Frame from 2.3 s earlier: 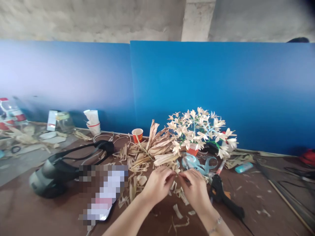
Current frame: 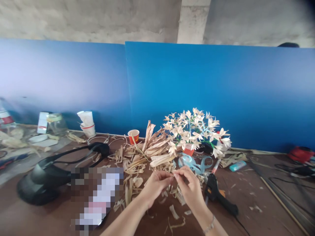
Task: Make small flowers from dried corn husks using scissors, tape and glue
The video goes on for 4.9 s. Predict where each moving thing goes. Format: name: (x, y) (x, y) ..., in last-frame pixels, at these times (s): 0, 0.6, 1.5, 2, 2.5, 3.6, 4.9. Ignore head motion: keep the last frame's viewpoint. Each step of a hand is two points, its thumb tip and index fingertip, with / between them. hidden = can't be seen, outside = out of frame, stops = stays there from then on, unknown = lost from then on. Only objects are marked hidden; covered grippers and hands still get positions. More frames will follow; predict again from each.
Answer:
left hand: (175, 176)/(175, 181) (174, 176)/(174, 183) (174, 174)/(173, 177) (173, 178)/(174, 172) (171, 182)/(175, 181) (172, 174)/(173, 176) (174, 174)/(173, 177)
right hand: (177, 174)/(174, 176) (177, 172)/(175, 177) (175, 176)/(176, 181) (175, 181)/(177, 184) (176, 179)/(178, 185) (176, 174)/(174, 177) (178, 174)/(176, 178)

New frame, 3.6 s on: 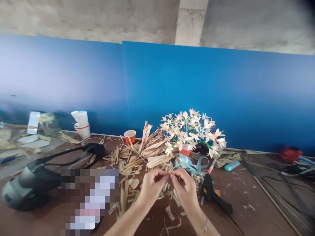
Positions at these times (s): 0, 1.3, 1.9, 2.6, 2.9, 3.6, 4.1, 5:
left hand: (169, 175)/(169, 177) (170, 174)/(169, 178) (171, 177)/(170, 182) (169, 173)/(167, 177) (172, 178)/(171, 179) (171, 177)/(169, 183) (172, 180)/(169, 185) (171, 182)/(168, 185)
right hand: (173, 175)/(171, 178) (174, 175)/(173, 179) (175, 176)/(172, 177) (179, 168)/(176, 172) (176, 170)/(175, 173) (174, 173)/(172, 176) (173, 175)/(173, 181) (172, 179)/(172, 181)

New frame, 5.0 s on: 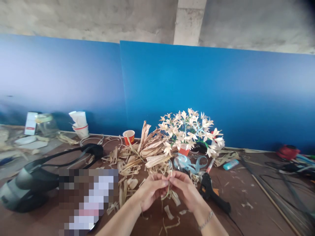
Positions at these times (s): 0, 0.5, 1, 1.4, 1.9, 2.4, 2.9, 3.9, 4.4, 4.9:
thin corn husk strip: (169, 178) (167, 175) (176, 169) (169, 176) (168, 174) (176, 170) (189, 164) (171, 172) (169, 168) (169, 171)
left hand: (169, 182)/(166, 184) (167, 181)/(165, 184) (163, 172)/(161, 178) (169, 180)/(167, 184) (169, 180)/(166, 186) (163, 176)/(163, 182) (133, 156)/(134, 157) (168, 181)/(174, 171) (165, 173)/(167, 177) (166, 174)/(168, 175)
right hand: (170, 178)/(170, 181) (168, 176)/(169, 180) (177, 170)/(177, 174) (171, 175)/(171, 176) (170, 175)/(171, 180) (177, 171)/(178, 177) (190, 164)/(190, 168) (170, 174)/(171, 179) (175, 170)/(172, 169) (173, 171)/(171, 172)

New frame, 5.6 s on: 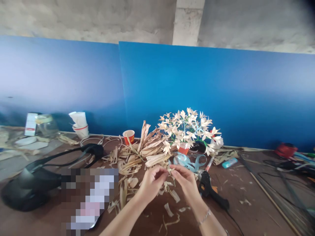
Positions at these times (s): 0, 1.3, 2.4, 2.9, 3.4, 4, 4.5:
black hot glue gun: (210, 190) (210, 190) (210, 190) (207, 186) (203, 178) (178, 183) (179, 183)
left hand: (168, 173)/(169, 177) (171, 177)/(172, 178) (169, 179)/(171, 181) (164, 170)/(166, 173) (164, 170)/(165, 173) stops
right hand: (172, 170)/(170, 168) (172, 170)/(175, 179) (172, 169)/(178, 179) (211, 184)/(211, 179) (200, 182)/(200, 179) (175, 182)/(176, 185) (176, 183)/(177, 186)

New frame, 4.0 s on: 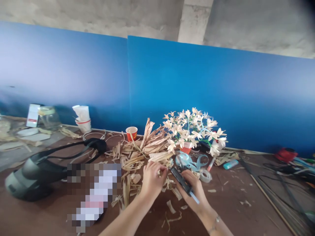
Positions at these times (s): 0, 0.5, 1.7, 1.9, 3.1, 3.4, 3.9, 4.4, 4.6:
black hot glue gun: (182, 182) (182, 181) (182, 182) (182, 183) (210, 187) (214, 190) stops
thin corn husk strip: (166, 169) (167, 169) (167, 170) (167, 170) (165, 166) (161, 164) (159, 161) stops
left hand: (165, 169)/(166, 172) (165, 169)/(167, 173) (166, 170)/(167, 173) (166, 170)/(168, 173) (164, 166)/(166, 169) (161, 164)/(163, 166) (158, 162)/(160, 164) stops
right hand: (178, 181)/(179, 183) (179, 182)/(180, 184) (180, 182)/(181, 185) (181, 184)/(182, 187) (214, 191)/(211, 185) (179, 178)/(176, 181) (170, 177)/(169, 181) (165, 185)/(162, 186) (164, 183)/(163, 188)

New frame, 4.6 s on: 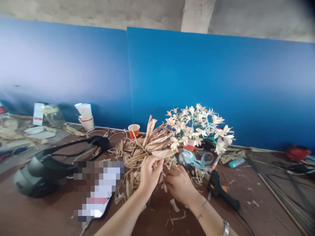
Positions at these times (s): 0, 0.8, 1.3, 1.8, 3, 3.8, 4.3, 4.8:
thin corn husk strip: (162, 159) (163, 161) (165, 164) (169, 167) (171, 168) stops
small corn husk petal piece: hidden hidden (173, 168) (174, 166) (176, 160) (175, 164) stops
left hand: (161, 160)/(163, 163) (161, 161)/(164, 164) (164, 164)/(165, 167) (168, 168)/(169, 172) (170, 168)/(172, 172) stops
right hand: (168, 181)/(167, 186) (170, 186)/(165, 183) (175, 171)/(173, 173) (178, 167)/(175, 168) (179, 162)/(175, 159) (177, 163)/(180, 170) (177, 162)/(181, 171) (176, 167)/(173, 162)

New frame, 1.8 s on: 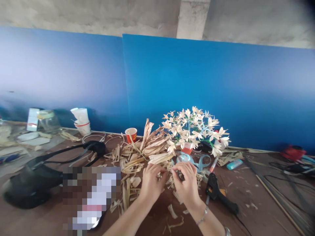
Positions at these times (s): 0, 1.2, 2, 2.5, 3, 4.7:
small corn husk petal piece: (171, 170) (173, 163) (173, 167) (173, 167) (171, 167) (169, 166)
right hand: (175, 171)/(173, 172) (176, 165)/(172, 163) (174, 166)/(177, 174) (174, 166)/(179, 174) (173, 171)/(170, 165) (225, 202)/(220, 189)

